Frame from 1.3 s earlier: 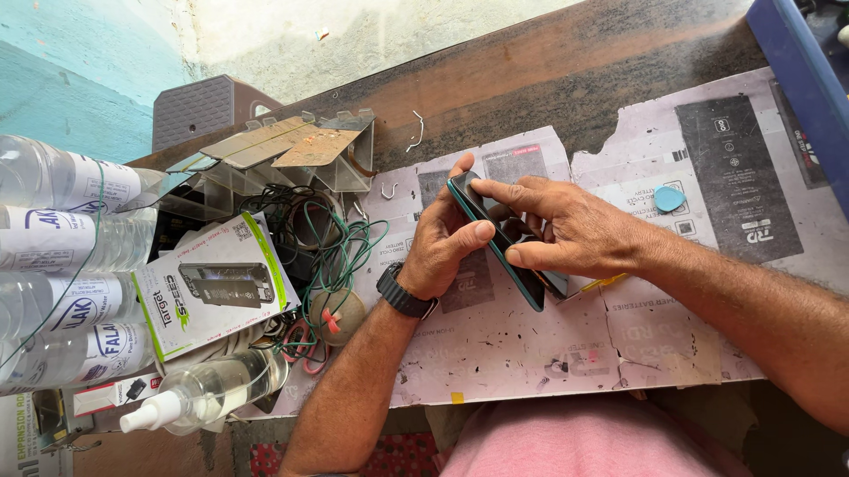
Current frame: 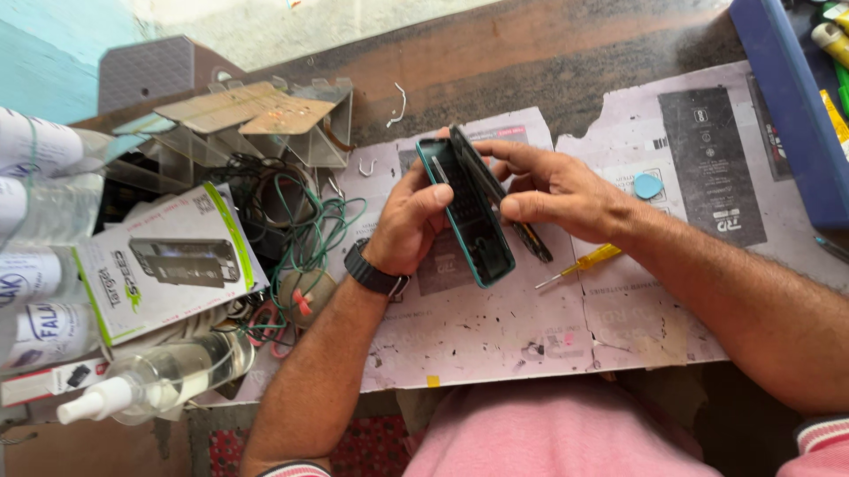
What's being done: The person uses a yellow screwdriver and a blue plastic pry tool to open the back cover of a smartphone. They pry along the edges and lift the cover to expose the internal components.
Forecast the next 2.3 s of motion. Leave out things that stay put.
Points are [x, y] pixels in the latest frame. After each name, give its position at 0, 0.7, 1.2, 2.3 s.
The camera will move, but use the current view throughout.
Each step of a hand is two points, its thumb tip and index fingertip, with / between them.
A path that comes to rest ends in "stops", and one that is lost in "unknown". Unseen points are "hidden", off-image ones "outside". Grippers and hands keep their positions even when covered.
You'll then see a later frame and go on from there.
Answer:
teal phone back cover: [464, 215] [448, 209] [444, 212] [434, 216]
black smartphone body: [500, 195] [515, 167] [538, 133] [521, 183]
left hand: [444, 187]/[453, 134] [415, 178]/[453, 169] [433, 195]/[440, 162] [418, 172]/[404, 139]
right hand: [506, 210]/[471, 149] [539, 153]/[486, 153] [584, 107]/[502, 132] [551, 152]/[488, 175]

